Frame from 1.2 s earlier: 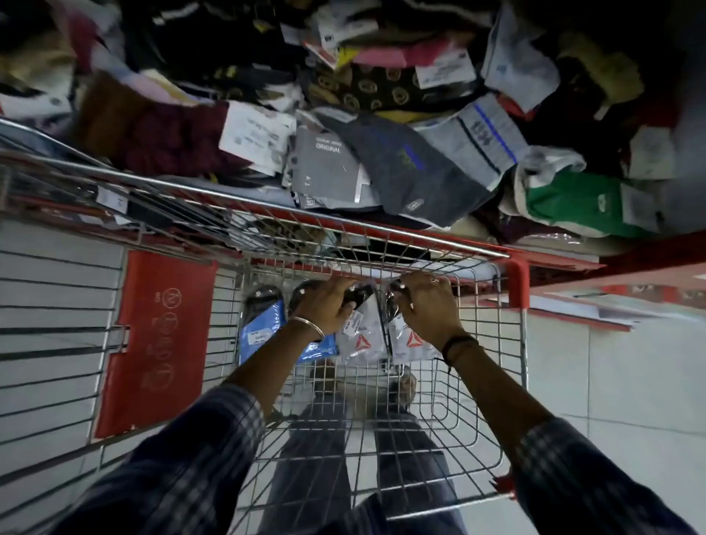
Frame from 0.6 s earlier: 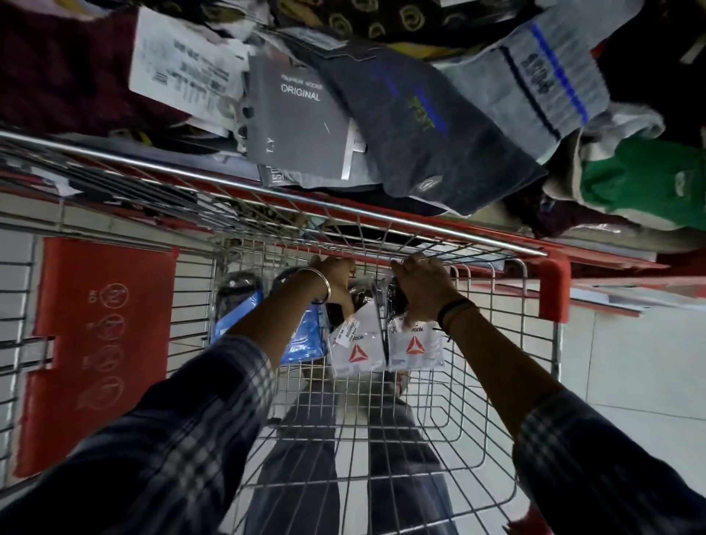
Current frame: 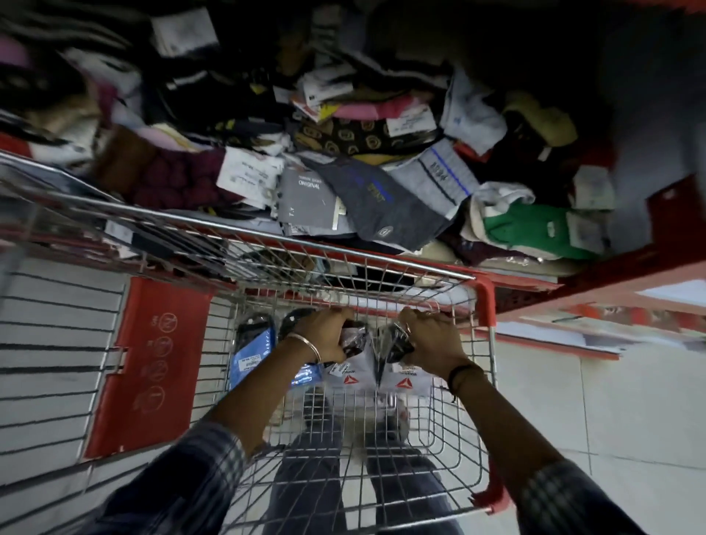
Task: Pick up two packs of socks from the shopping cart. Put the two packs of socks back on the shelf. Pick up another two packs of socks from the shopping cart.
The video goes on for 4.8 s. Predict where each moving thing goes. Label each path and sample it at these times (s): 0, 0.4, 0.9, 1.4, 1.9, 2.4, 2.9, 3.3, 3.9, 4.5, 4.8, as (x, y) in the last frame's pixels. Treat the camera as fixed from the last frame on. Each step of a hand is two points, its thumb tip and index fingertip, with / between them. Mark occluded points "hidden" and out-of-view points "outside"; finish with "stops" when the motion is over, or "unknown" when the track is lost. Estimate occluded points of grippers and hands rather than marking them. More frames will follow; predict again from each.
grey and black Reebok sock pack: (351, 357) (342, 292) outside hidden outside outside outside stops
grey and black Reebok sock pack: (404, 361) (435, 310) (674, 45) hidden outside outside outside stops
blue and black Jockey sock pack: (250, 350) (250, 350) (250, 350) (250, 350) (250, 350) (250, 350) (250, 350) (250, 350) (251, 356) (253, 367) (245, 369)
left hand: (347, 353)/(352, 320) (327, 287)/(342, 233) outside unknown
right hand: (401, 358)/(404, 318) (430, 305)/(427, 240) (621, 68)/outside unknown

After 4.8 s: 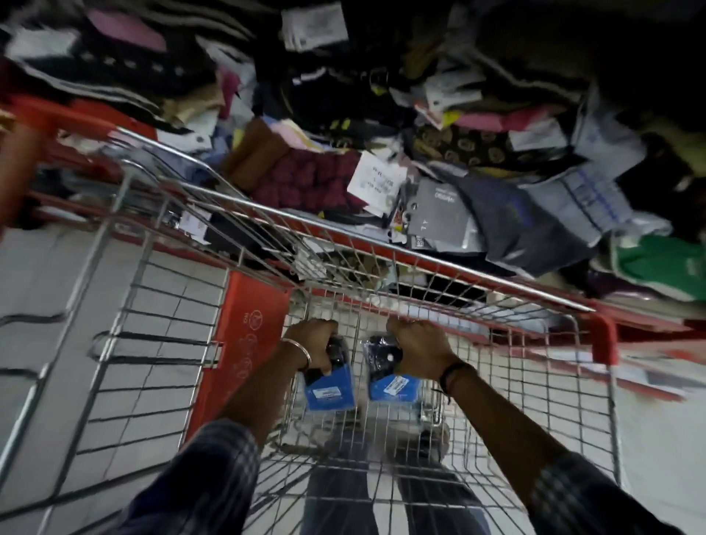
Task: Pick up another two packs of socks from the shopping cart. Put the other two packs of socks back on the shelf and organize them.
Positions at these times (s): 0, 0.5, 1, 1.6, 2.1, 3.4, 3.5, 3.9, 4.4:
blue and black Jockey sock pack: (329, 377) (316, 347) hidden hidden outside outside stops
blue and black Jockey sock pack: (392, 372) (463, 328) hidden hidden hidden outside stops
left hand: (329, 378)/(331, 342) (320, 326)/(335, 253) unknown
right hand: (380, 360)/(391, 333) (464, 320)/(455, 248) unknown

